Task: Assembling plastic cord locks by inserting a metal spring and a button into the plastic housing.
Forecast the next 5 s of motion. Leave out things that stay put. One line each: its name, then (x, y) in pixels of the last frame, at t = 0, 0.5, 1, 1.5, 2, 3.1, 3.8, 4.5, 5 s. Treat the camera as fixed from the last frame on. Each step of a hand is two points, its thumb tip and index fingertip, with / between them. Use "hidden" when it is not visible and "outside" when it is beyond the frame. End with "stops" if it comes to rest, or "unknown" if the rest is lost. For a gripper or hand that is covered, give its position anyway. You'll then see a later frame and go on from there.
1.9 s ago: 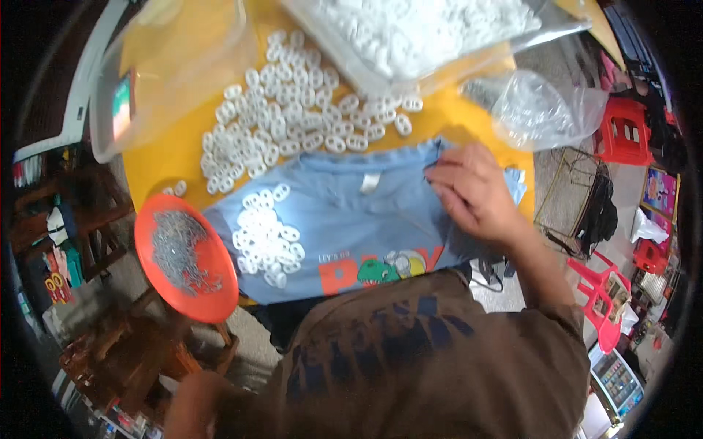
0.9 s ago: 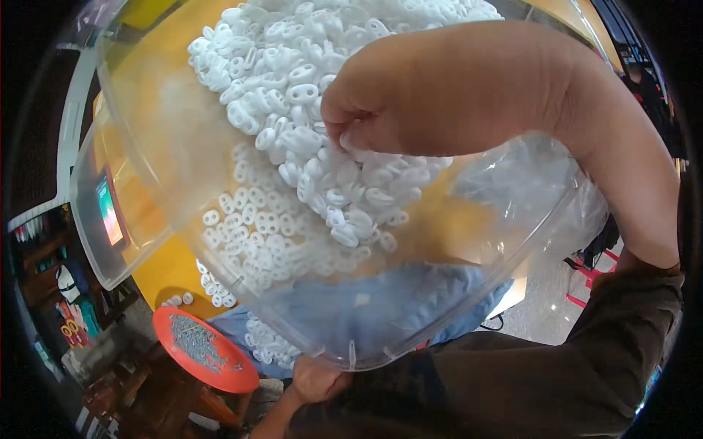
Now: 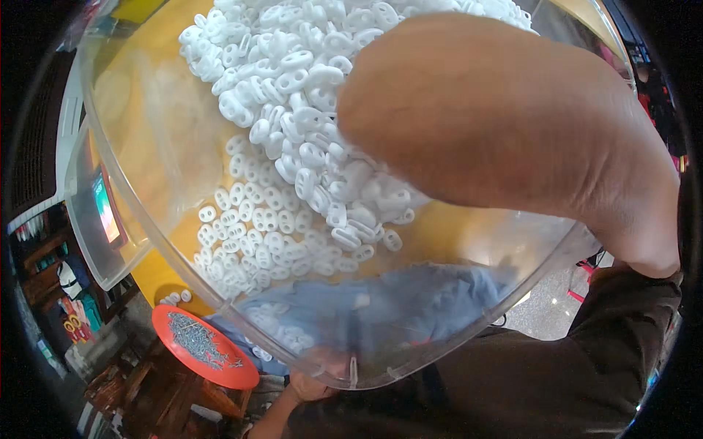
handful of white plastic cord lock buttons: hidden hidden hidden hidden (286, 137) hidden hidden hidden (314, 188)
left hand: (349, 376)/(354, 359) (348, 379)/(349, 364) (356, 379)/(354, 366) (347, 388)/(351, 374) (345, 385)/(350, 370) (343, 383)/(348, 366) stops
right hand: (412, 135)/(407, 127) (387, 146)/(382, 136) (345, 164)/(352, 152) (370, 147)/(368, 133) (361, 139)/(367, 131) (347, 179)/(356, 184) (359, 217)/(360, 214) (372, 230)/(380, 222) (265, 238)/(315, 231)

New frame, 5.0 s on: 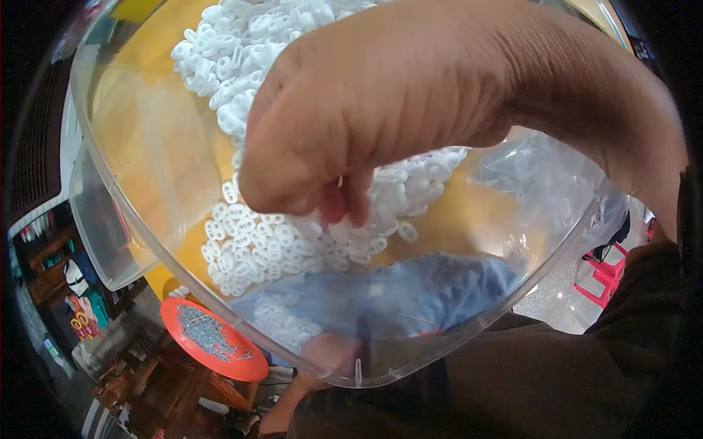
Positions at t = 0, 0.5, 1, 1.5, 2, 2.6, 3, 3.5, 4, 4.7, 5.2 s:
handful of white plastic cord lock buttons: (339, 181) hidden hidden hidden hidden hidden hidden hidden (348, 153) (339, 194) hidden
right hand: (290, 232)/(340, 224) (294, 198)/(330, 218) (391, 205)/(387, 197) (399, 208)/(394, 200) (392, 192)/(387, 179) (369, 200)/(367, 190) (372, 185)/(367, 176) (371, 205)/(379, 198) (334, 185)/(345, 183) (360, 199)/(357, 199) (385, 155)/(361, 141)

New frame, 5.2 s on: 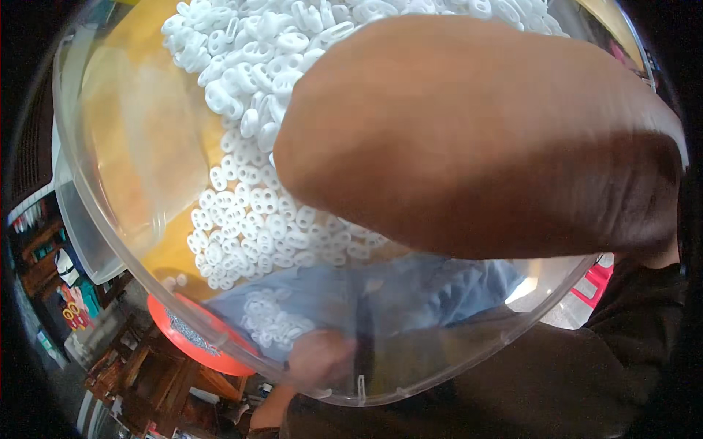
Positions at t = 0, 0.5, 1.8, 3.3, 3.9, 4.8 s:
handful of white plastic cord lock buttons: hidden hidden hidden (463, 286) (410, 375) (372, 421)
left hand: (345, 363)/(354, 345) (345, 363)/(356, 342) (350, 358)/(351, 346) (348, 337)/(352, 327) (348, 335)/(352, 328) (347, 338)/(346, 338)
right hand: (382, 145)/(356, 128) (353, 192)/(347, 182) (383, 215)/(389, 206) (432, 365)/(428, 343) (397, 391)/(399, 350) (386, 424)/(337, 391)

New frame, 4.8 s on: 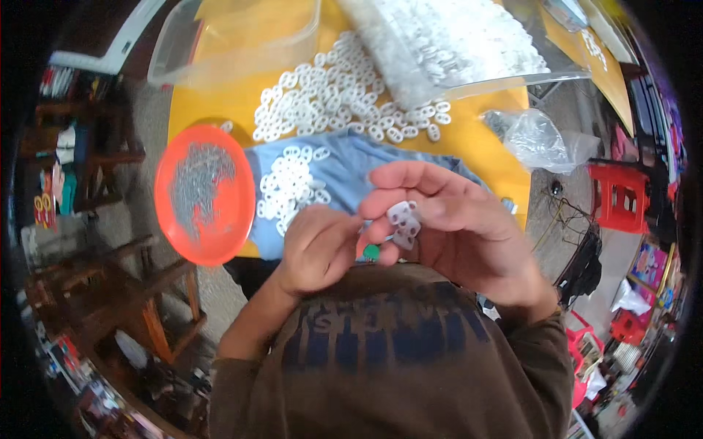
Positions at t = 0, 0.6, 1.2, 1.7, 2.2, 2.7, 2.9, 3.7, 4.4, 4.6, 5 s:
handful of white plastic cord lock buttons: (403, 225) (417, 221) hidden hidden hidden hidden hidden hidden hidden (398, 206) (398, 206)
white oval cord lock housing: hidden hidden hidden hidden hidden (359, 224) (358, 232) (387, 225) (369, 213) stops
left hand: (352, 234)/(359, 218) (368, 270)/(372, 257) (392, 275)/(395, 265) outside outside outside (283, 357)/(262, 349) (322, 241)/(323, 225) (314, 224)/(312, 207) (320, 229)/(318, 210) (368, 234)/(377, 210)
right hand: (431, 189)/(377, 179) (403, 210)/(389, 191) (339, 210)/(339, 214) (324, 211)/(338, 208) (341, 238)/(348, 232) (364, 231)/(366, 224) (366, 237)/(364, 227) (393, 236)/(398, 224) (384, 222)/(380, 210) (406, 219)/(403, 204) (440, 226)/(437, 209)

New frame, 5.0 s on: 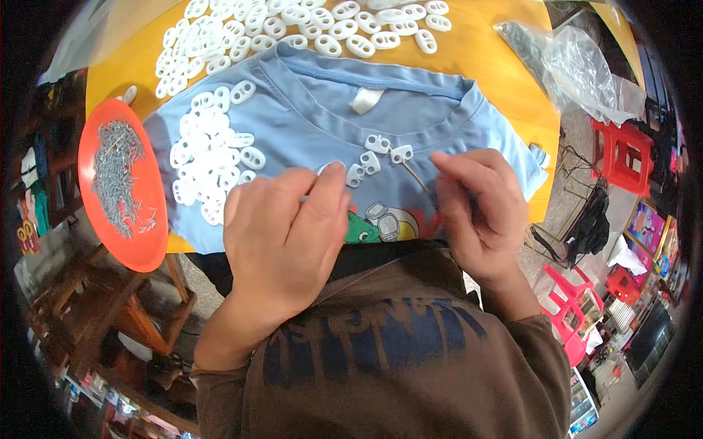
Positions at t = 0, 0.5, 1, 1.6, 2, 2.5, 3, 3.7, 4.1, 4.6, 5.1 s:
white plastic cord lock button: (355, 176) hidden hidden hidden hidden hidden (184, 303) (265, 305) (262, 301) (257, 295) (252, 289)
small metal spring: hidden hidden hidden hidden hidden hidden (224, 279) (271, 300) (267, 296) (262, 291) (263, 289)
left hand: (332, 202)/(340, 166) (350, 197)/(363, 164) (370, 193)/(368, 183) (265, 284)/(245, 271) (274, 283)/(253, 269) (272, 281)/(248, 275) (202, 305)/(181, 281) (271, 296)/(264, 291) (271, 289)/(259, 289) (261, 288)/(250, 278) (261, 290)/(244, 271)
right hand: (445, 185)/(441, 159) (445, 180)/(436, 158) (443, 168)/(435, 154) (184, 217)/(160, 215) (163, 195)/(160, 181) (159, 194)/(150, 190) (219, 265)/(218, 244) (279, 307)/(269, 251) (276, 300)/(266, 265) (270, 294)/(267, 285) (270, 291)/(275, 287)

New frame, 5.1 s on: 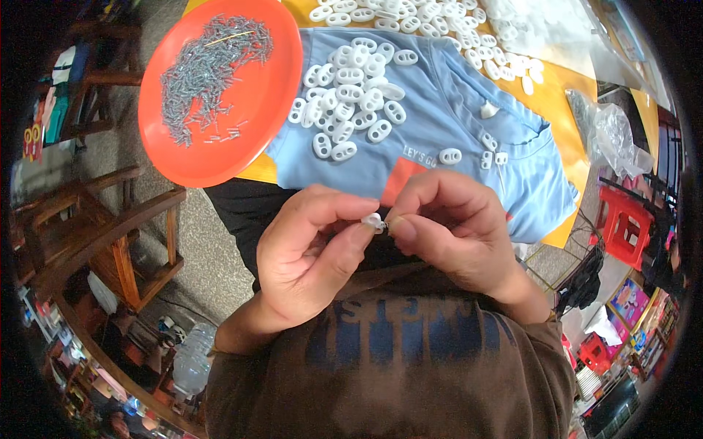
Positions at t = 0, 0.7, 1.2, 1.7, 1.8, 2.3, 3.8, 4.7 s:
white plastic cord lock button: (373, 223) (375, 223) (379, 225) (383, 225) (380, 226) (380, 227) (355, 204) (327, 202)
small metal spring: (387, 225) (385, 222) (388, 222) (390, 223) (388, 224) (387, 224) (365, 201) (340, 198)
left hand: (364, 233)/(365, 204) (365, 233)/(366, 205) (364, 232)/(368, 206) (364, 234)/(374, 206) (365, 234)/(375, 202) (361, 239)/(370, 203) (345, 208)/(347, 186) (315, 205)/(316, 180)
right hand: (398, 227)/(400, 225) (397, 226)/(402, 226) (397, 229)/(402, 222) (400, 225)/(403, 226) (399, 227)/(402, 228) (396, 228)/(398, 227) (474, 200)/(473, 180) (395, 145)/(397, 131)

